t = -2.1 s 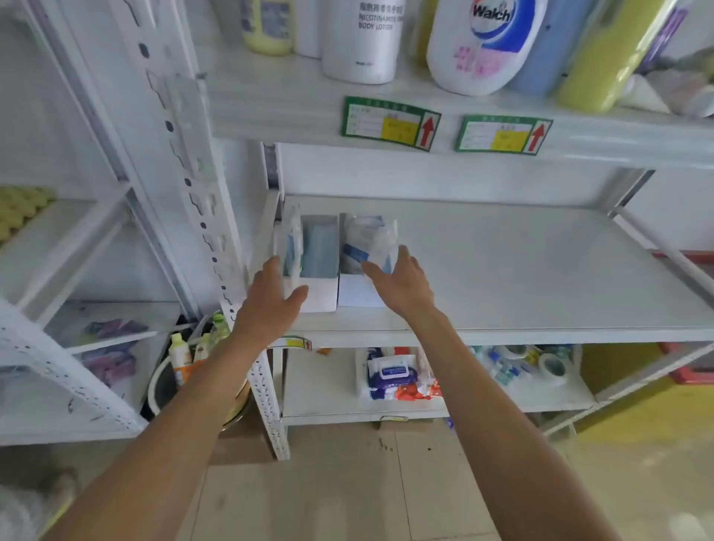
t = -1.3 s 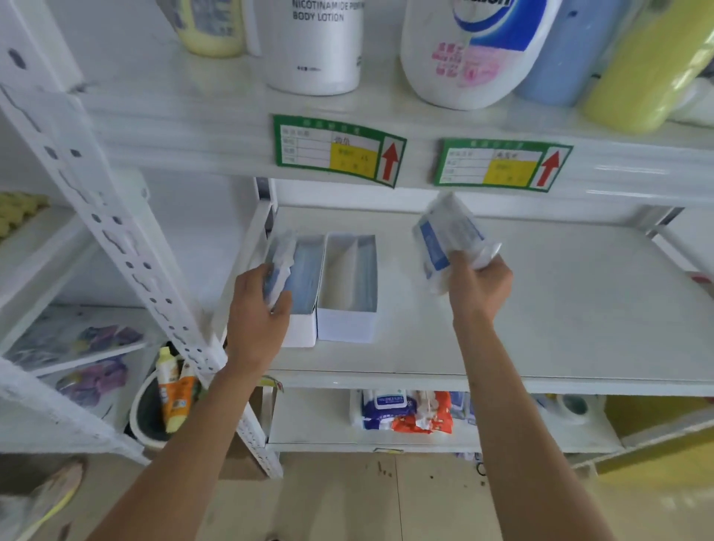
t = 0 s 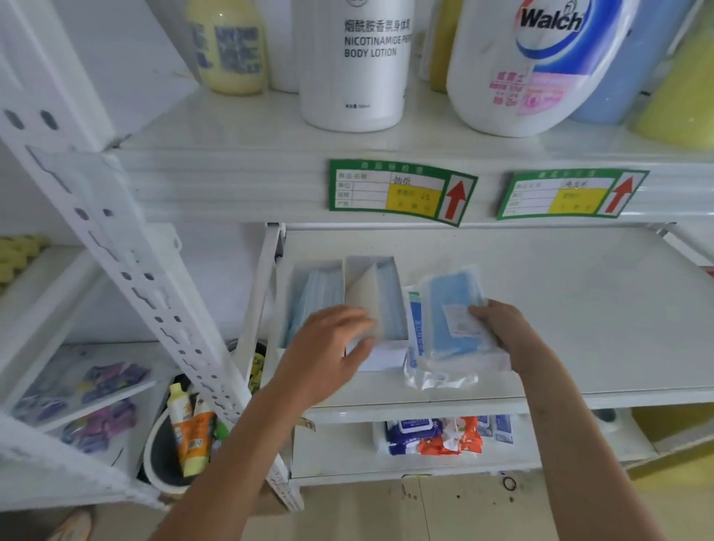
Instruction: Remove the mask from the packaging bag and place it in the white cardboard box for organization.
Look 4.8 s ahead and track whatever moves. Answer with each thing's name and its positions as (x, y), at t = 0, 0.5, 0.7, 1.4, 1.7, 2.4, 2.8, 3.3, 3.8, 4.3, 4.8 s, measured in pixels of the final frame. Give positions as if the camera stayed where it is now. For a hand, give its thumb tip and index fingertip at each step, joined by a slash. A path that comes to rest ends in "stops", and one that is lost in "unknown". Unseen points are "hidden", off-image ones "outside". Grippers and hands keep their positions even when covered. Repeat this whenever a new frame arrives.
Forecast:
clear bag of blue masks: (457, 320) (436, 331) stops
white cardboard box: (311, 307) (312, 321) (311, 320) (313, 338) (313, 339) (307, 337) stops
left hand: (372, 340)/(372, 317) (318, 350)/(312, 344) (304, 345)/(307, 341) (294, 355)/(310, 335) (303, 349)/(300, 343) (292, 358)/(293, 340) (283, 359)/(290, 339) (289, 366)/(291, 350) (302, 356)/(303, 370) (285, 368)/(306, 354) (316, 359)/(300, 346)
right hand: (473, 317)/(466, 315) (386, 304)/(374, 297) (311, 331)/(308, 317) (329, 347)/(328, 344) (313, 346)/(324, 341) (316, 349)/(321, 333) (302, 347)/(320, 332) (313, 353)/(321, 333) (305, 322)/(319, 355) (312, 332)/(324, 354) (317, 330)/(326, 353)

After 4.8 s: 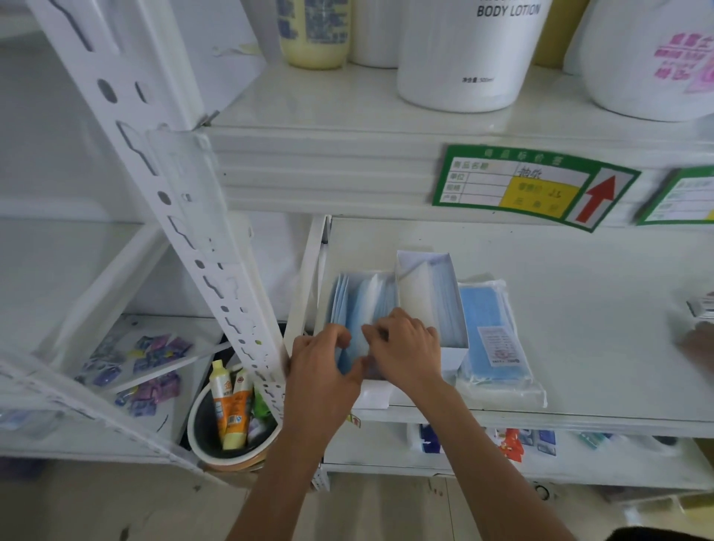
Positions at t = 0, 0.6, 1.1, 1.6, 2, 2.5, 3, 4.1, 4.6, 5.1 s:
bunch of white wrapped masks: (367, 309) (367, 309) (354, 311) (359, 307) (378, 284) (429, 270) (450, 266) (422, 268) (434, 277) (424, 279)
left hand: (369, 356)/(353, 342) (335, 360)/(349, 334) (356, 350)/(344, 359) (338, 337)/(341, 347) (343, 315)/(352, 312) (427, 301)/(422, 280) (438, 315)/(440, 256) (426, 315)/(421, 255) (427, 319)/(418, 275) (425, 334)/(428, 295)
right hand: (369, 326)/(378, 350) (366, 335)/(378, 350) (372, 332)/(375, 352) (376, 334)/(370, 335) (368, 320)/(370, 311) (443, 301)/(432, 286) (431, 328)/(431, 311) (428, 309)/(427, 301) (441, 307)/(441, 280) (434, 311)/(430, 284)

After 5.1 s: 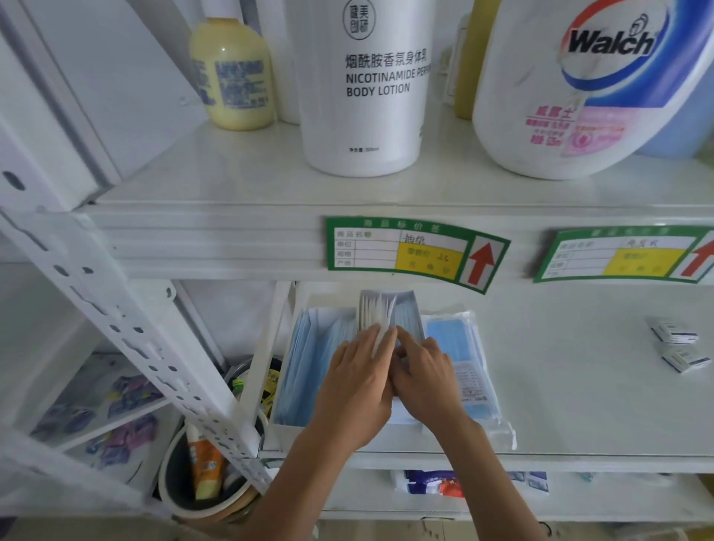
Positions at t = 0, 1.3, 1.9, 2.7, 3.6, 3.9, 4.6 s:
bunch of white wrapped masks: (382, 318) (381, 332) stops
bunch of white wrapped masks: hidden hidden (337, 356) (335, 352) (315, 343) (317, 342) (309, 334)
left hand: (385, 375)/(388, 334) (330, 401)/(316, 403) (309, 387)/(310, 379) (299, 387)/(299, 393) (293, 387)/(292, 379) (309, 388)/(296, 391) (294, 367)/(285, 388)
right hand: (396, 350)/(392, 322) (344, 403)/(337, 376) (340, 399)/(340, 395) (344, 397)/(332, 384) (317, 405)/(326, 364) (334, 404)/(324, 383) (308, 378)/(331, 349)

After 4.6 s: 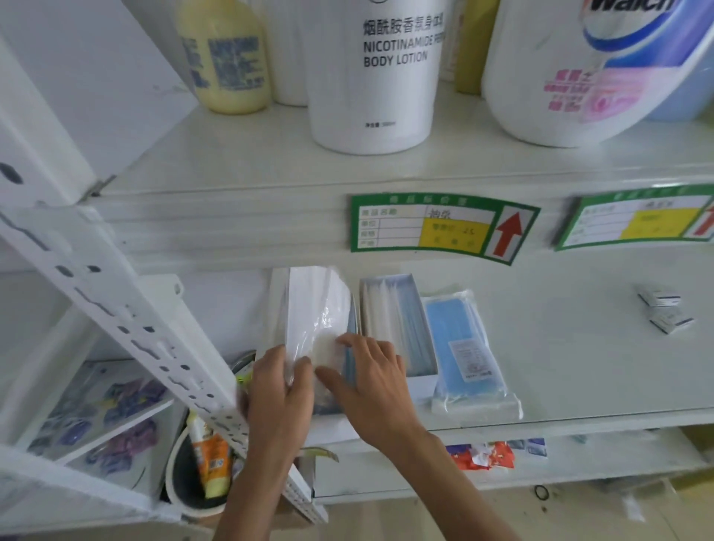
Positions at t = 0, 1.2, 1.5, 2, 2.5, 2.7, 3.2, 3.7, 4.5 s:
white cardboard box: (328, 379) (328, 379) (328, 379) (328, 379) (328, 379) (328, 379) (328, 379) (328, 379) (322, 355)
bunch of white wrapped masks: (316, 323) (366, 316) (387, 304) (394, 292) (386, 296) (386, 289) (393, 289) (389, 298) (386, 310)
left hand: (303, 357)/(297, 379) (346, 323)/(346, 303) (393, 332)/(372, 303) (390, 323)/(375, 283) (387, 325)/(373, 301) (384, 322)/(378, 299) (388, 312)/(382, 291) (394, 325)/(393, 324) (353, 387)/(357, 379)
right hand: (318, 367)/(338, 337) (392, 351)/(388, 326) (409, 336)/(402, 343) (396, 350)/(390, 333) (400, 346)/(388, 341) (400, 353)/(395, 352) (395, 357)/(400, 355) (412, 353)/(395, 345) (394, 342)/(391, 322)

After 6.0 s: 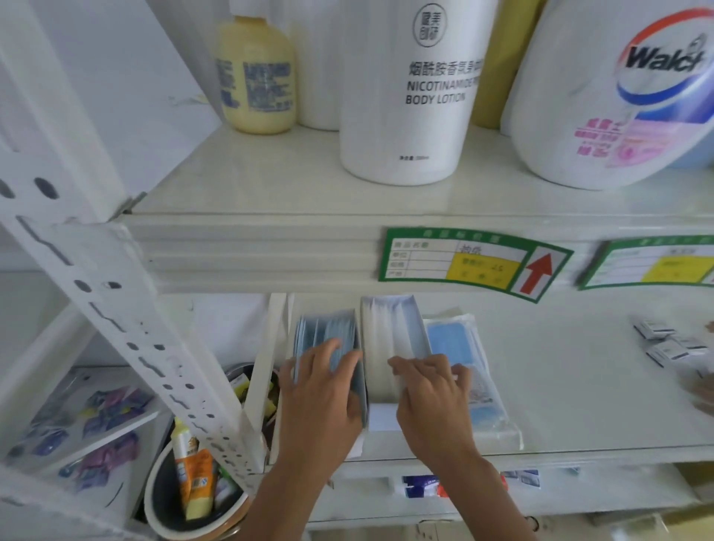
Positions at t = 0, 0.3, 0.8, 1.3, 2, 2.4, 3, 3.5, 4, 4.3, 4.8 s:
white cardboard box: (325, 368) (336, 377) stops
bunch of blue wrapped masks: (414, 332) (414, 332) (414, 332) (414, 332) (403, 337) (406, 337) (403, 335) (401, 338) (401, 342) (402, 339) (307, 352)
left hand: (348, 397)/(357, 359) (381, 386)/(396, 360) (400, 381)/(403, 357) (394, 377)/(396, 362) (408, 364)/(384, 374) (398, 364)/(387, 376) (408, 356)/(385, 372) (394, 356)/(385, 365) (393, 349)/(389, 358) (391, 343)/(390, 351) (324, 378)/(299, 370)
right hand: (413, 396)/(393, 369) (412, 375)/(408, 363) (413, 371)/(413, 358) (413, 391)/(401, 367) (421, 373)/(411, 355) (423, 376)/(408, 350) (423, 376)/(410, 346) (413, 371)/(405, 358) (439, 383)/(411, 355) (420, 376)/(410, 349) (327, 422)/(325, 384)

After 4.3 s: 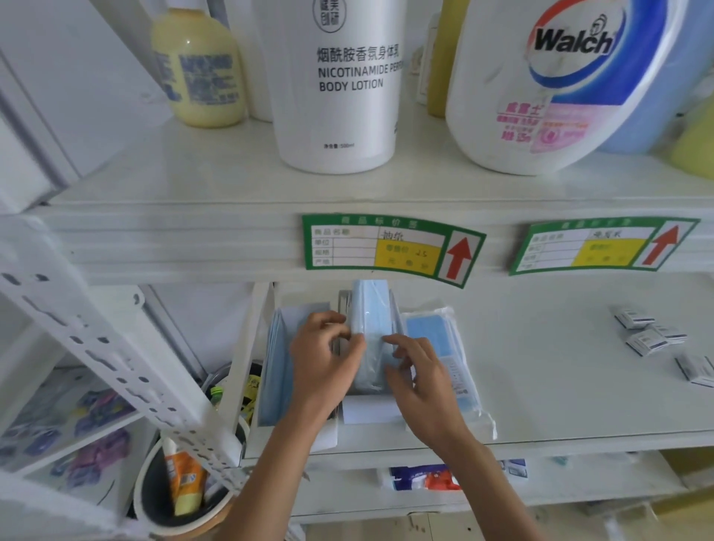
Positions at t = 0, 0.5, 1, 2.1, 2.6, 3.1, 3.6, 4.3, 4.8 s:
bunch of blue wrapped masks: (373, 331) (271, 345) (259, 341) (281, 338) (284, 341) (293, 344) stops
left hand: (361, 336)/(362, 344) (288, 370)/(266, 363) (260, 390)/(240, 346) (293, 376)/(305, 347) (288, 391)/(301, 372) (298, 400)/(299, 368) (348, 409)/(343, 375) (355, 425)/(351, 373) (358, 431)/(349, 377)
right hand: (391, 367)/(382, 341) (292, 414)/(292, 377) (311, 427)/(315, 391) (296, 385)/(290, 348) (299, 418)/(277, 354) (297, 422)/(298, 361) (370, 392)/(362, 394) (359, 371)/(383, 319) (363, 371)/(370, 326)

